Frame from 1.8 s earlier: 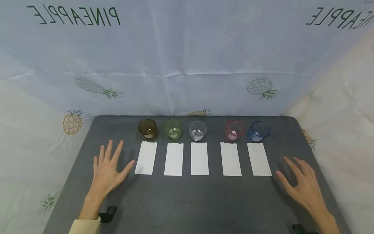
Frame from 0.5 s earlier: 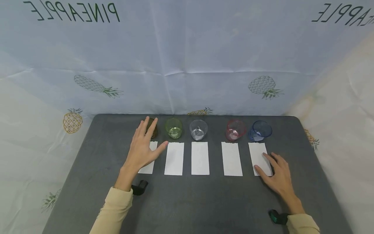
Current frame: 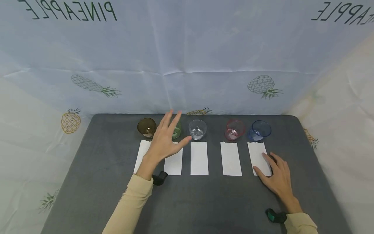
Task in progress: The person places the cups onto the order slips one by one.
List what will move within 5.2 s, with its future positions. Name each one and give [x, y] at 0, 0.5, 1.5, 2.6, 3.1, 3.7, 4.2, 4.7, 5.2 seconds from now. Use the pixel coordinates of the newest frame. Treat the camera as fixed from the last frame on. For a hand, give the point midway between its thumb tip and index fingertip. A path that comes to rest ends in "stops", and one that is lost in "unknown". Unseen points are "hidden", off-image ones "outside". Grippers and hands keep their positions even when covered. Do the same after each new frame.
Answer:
blue cup: [259, 131] [259, 131] [259, 131] [259, 131] [263, 129] [265, 123] [269, 128] [273, 137] [272, 146]
left hand: [185, 125] [215, 124] [257, 128] [263, 129] [263, 130] [267, 123] [272, 128] [275, 139] [274, 149]

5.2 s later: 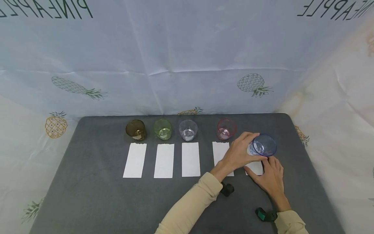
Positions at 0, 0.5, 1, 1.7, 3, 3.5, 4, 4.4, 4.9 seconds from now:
blue cup: [262, 146] [258, 151] [257, 153] stops
left hand: [265, 148] [261, 153] [261, 155] [261, 154] [263, 151] [257, 141] [242, 129] [235, 126] [230, 128]
right hand: [255, 165] [255, 164] [256, 163] [255, 163] [261, 163] [272, 159] [257, 156] [234, 159] [225, 163]

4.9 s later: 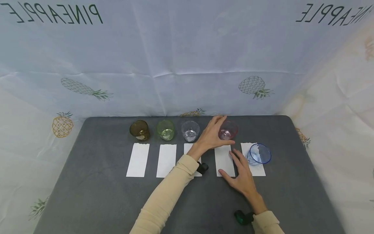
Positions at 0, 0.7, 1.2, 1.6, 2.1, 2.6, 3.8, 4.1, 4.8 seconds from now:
pink cup: [228, 131] [228, 131] [228, 130] [228, 129] [230, 129] [231, 137] [229, 151] stops
left hand: [232, 129] [231, 129] [230, 129] [230, 128] [232, 128] [232, 137] [231, 152] [230, 153] [229, 154]

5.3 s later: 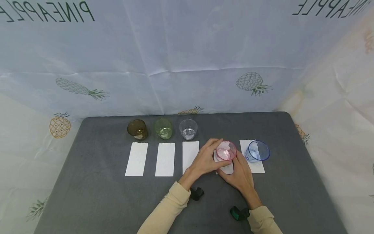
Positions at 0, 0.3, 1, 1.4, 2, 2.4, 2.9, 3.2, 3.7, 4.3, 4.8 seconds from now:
left hand: [227, 152] [228, 151] [229, 151] [228, 151] [227, 151] [210, 141] [194, 130] [191, 128] stops
right hand: [223, 160] [225, 160] [225, 161] [227, 164] [230, 168] [235, 167] [223, 162] [202, 161] [194, 162] stops

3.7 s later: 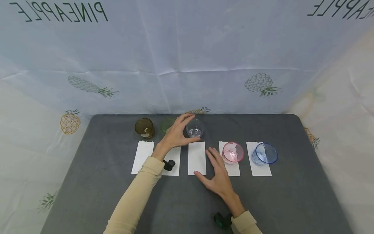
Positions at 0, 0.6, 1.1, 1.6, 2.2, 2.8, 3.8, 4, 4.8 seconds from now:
clear colorless cup: [195, 129] [195, 129] [195, 129] [195, 129] [195, 128] [195, 126] [196, 134] [196, 135] [197, 145]
left hand: [197, 128] [197, 129] [197, 129] [197, 128] [197, 127] [198, 126] [199, 135] [199, 136] [200, 147]

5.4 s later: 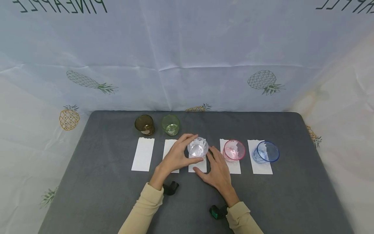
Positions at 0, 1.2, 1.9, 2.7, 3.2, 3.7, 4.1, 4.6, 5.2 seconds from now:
left hand: [201, 148] [200, 150] [200, 150] [200, 149] [179, 134] [167, 123] [169, 122] [171, 121] [173, 124]
right hand: [200, 160] [200, 161] [200, 161] [204, 163] [197, 161] [169, 169] [167, 169] [172, 166] [172, 165]

